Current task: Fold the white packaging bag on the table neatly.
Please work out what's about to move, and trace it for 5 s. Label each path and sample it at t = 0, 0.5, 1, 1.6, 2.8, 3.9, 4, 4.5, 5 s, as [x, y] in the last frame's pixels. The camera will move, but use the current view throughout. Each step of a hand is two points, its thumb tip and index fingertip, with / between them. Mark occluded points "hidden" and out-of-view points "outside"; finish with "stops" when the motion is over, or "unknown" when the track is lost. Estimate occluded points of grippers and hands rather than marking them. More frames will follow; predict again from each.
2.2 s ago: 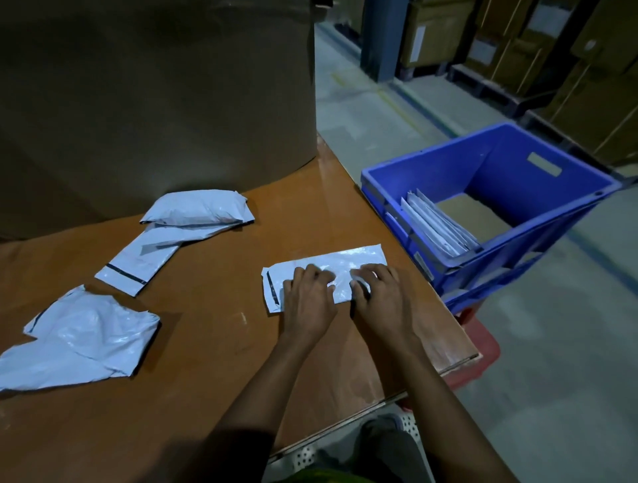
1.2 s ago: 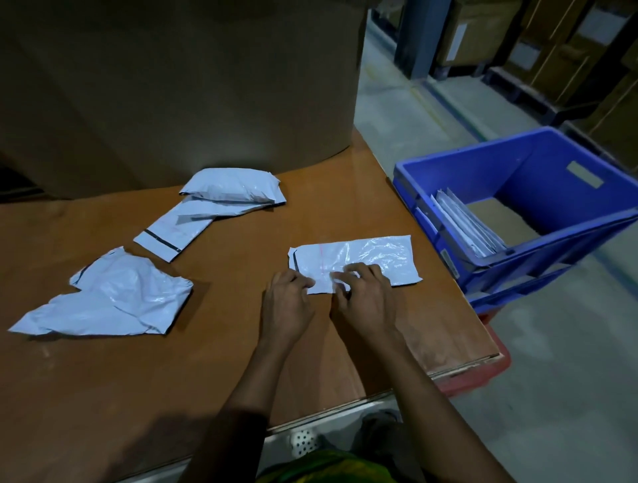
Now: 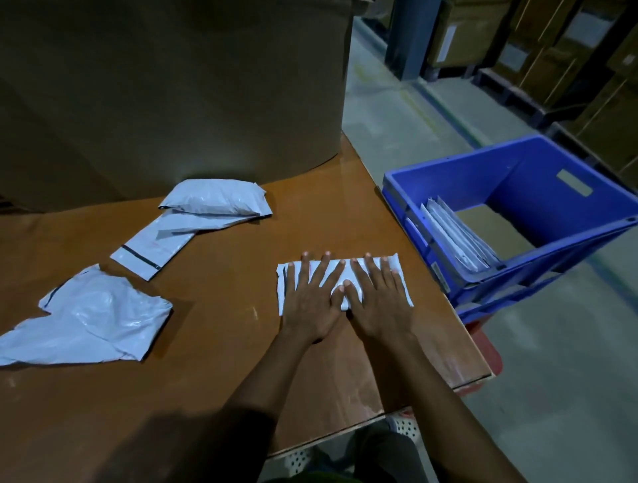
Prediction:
left hand: [339, 287]/[339, 263] [320, 273]/[322, 251] [297, 284]/[291, 260] [292, 298]/[297, 291] [305, 285]/[307, 284] [343, 295]/[353, 283] [350, 290]/[356, 282] [326, 288]/[345, 272] [292, 284]/[292, 257]
right hand: [350, 285]/[358, 259] [342, 278]/[348, 252] [312, 286]/[315, 263] [325, 297]/[323, 293] [323, 283]/[319, 283] [374, 286]/[373, 283] [372, 289]/[369, 287] [359, 278]/[359, 277] [309, 285]/[308, 266]

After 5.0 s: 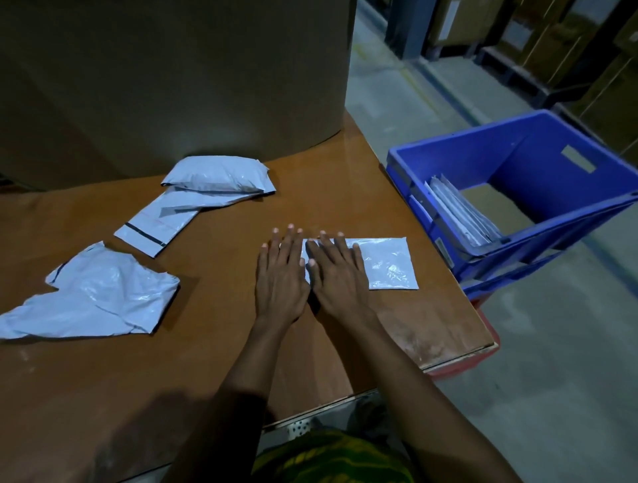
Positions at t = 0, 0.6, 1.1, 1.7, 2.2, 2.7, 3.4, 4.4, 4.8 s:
left hand: [299, 259]/[298, 233] [308, 258]/[304, 233] [343, 260]/[345, 233] [340, 256]/[339, 232] [341, 259]/[339, 233] [316, 260]/[309, 235] [297, 295]/[311, 278] [302, 242]/[298, 227] [342, 268]/[334, 240]
right hand: [316, 260]/[313, 242] [331, 255]/[330, 228] [355, 262]/[355, 239] [362, 253]/[365, 229] [357, 254]/[366, 228] [333, 253]/[336, 230] [420, 298]/[395, 274] [386, 240]/[390, 220] [356, 263]/[361, 238]

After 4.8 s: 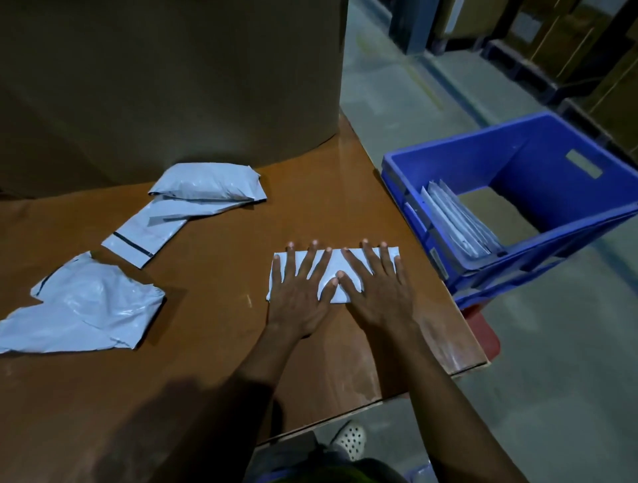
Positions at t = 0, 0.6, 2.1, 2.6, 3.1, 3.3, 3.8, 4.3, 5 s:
left hand: [331, 280]/[324, 250] [336, 270]/[330, 252] [279, 292]/[293, 286] [286, 274]/[296, 265] [329, 283]/[324, 252] [329, 286]/[325, 256] [328, 277]/[323, 247] [332, 276]/[322, 246] [319, 281]/[319, 262]
right hand: [345, 275]/[352, 249] [367, 268]/[369, 249] [324, 290]/[325, 279] [317, 272]/[316, 265] [342, 277]/[348, 248] [342, 281]/[349, 252] [342, 271]/[348, 242] [350, 270]/[356, 240] [368, 279]/[364, 258]

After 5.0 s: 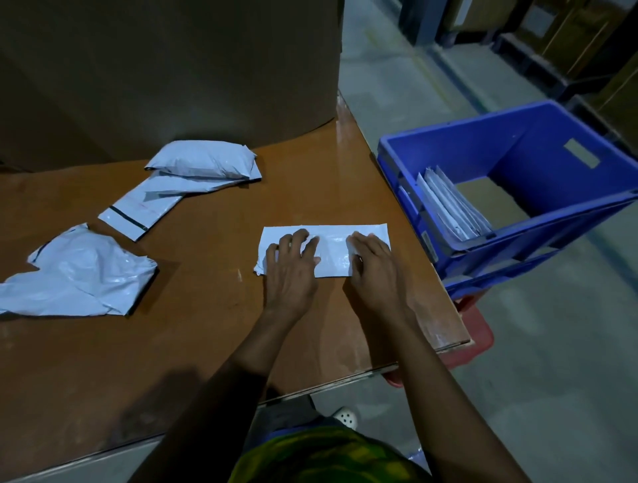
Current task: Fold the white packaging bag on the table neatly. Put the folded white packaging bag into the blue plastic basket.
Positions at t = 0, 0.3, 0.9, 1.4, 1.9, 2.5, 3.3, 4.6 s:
flat white packaging bag: [325, 250] [324, 250] [324, 252] [323, 251] [323, 255] [383, 177] [476, 202] [480, 190]
left hand: [310, 260]/[311, 241] [292, 268]/[299, 259] [295, 249]/[293, 224] [307, 254]/[303, 228] [300, 269]/[306, 229] [358, 154]/[364, 145] [456, 181]/[467, 183] [464, 144]/[464, 142]
right hand: [357, 259]/[355, 239] [355, 269]/[354, 258] [315, 250]/[315, 231] [319, 251]/[325, 224] [339, 268]/[342, 215] [422, 175]/[424, 178] [489, 197]/[493, 191] [488, 162]/[476, 166]

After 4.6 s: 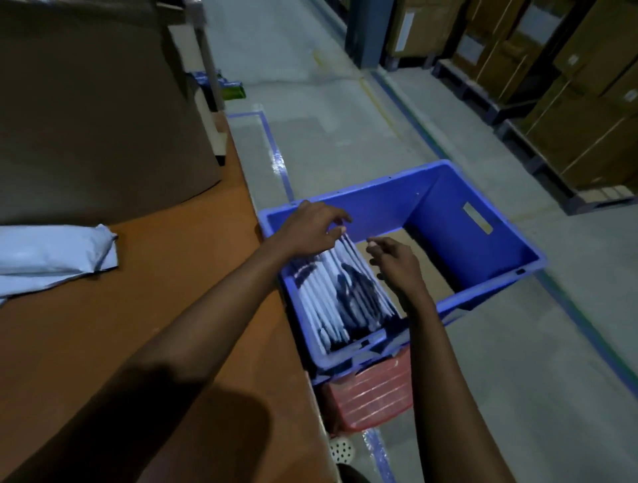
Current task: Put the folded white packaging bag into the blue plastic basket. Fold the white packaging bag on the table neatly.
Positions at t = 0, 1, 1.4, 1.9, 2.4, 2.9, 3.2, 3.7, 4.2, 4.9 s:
puffy white packaging bag: [52, 250] [63, 244] [108, 257] [159, 311] [172, 317] [180, 312] [181, 310] [174, 309] [180, 309] [186, 306]
left hand: [341, 228]/[348, 220] [19, 279]/[3, 234] [34, 302]/[28, 270] [95, 328]/[101, 298] [134, 342]/[123, 305] [138, 333]/[132, 295] [138, 329]/[137, 291] [103, 343]/[109, 331] [108, 353]/[119, 338] [98, 329]/[115, 314]
right hand: [371, 245]/[364, 244] [78, 268]/[70, 241] [136, 282]/[122, 262] [149, 322]/[160, 299] [143, 340]/[158, 301] [152, 329]/[167, 294] [154, 321]/[169, 288] [139, 337]/[145, 328] [133, 335]/[132, 333] [125, 314]/[126, 311]

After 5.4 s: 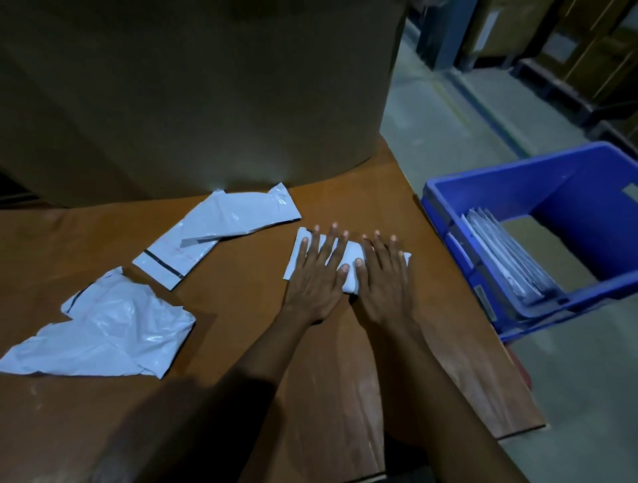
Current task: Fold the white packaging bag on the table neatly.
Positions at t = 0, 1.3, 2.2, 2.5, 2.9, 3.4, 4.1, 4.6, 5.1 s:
left hand: [344, 263]/[341, 232] [348, 307]/[347, 297] [335, 279]/[339, 272] [338, 267]/[340, 255] [337, 254]/[328, 228] [337, 255]/[328, 233] [332, 257]/[321, 233] [318, 272]/[320, 249] [352, 287]/[354, 275]
right hand: [363, 264]/[368, 238] [372, 302]/[367, 289] [362, 283]/[359, 276] [361, 263]/[356, 258] [351, 255]/[353, 234] [350, 250]/[349, 237] [336, 236]/[334, 223] [355, 294]/[351, 280] [394, 289]/[395, 278]

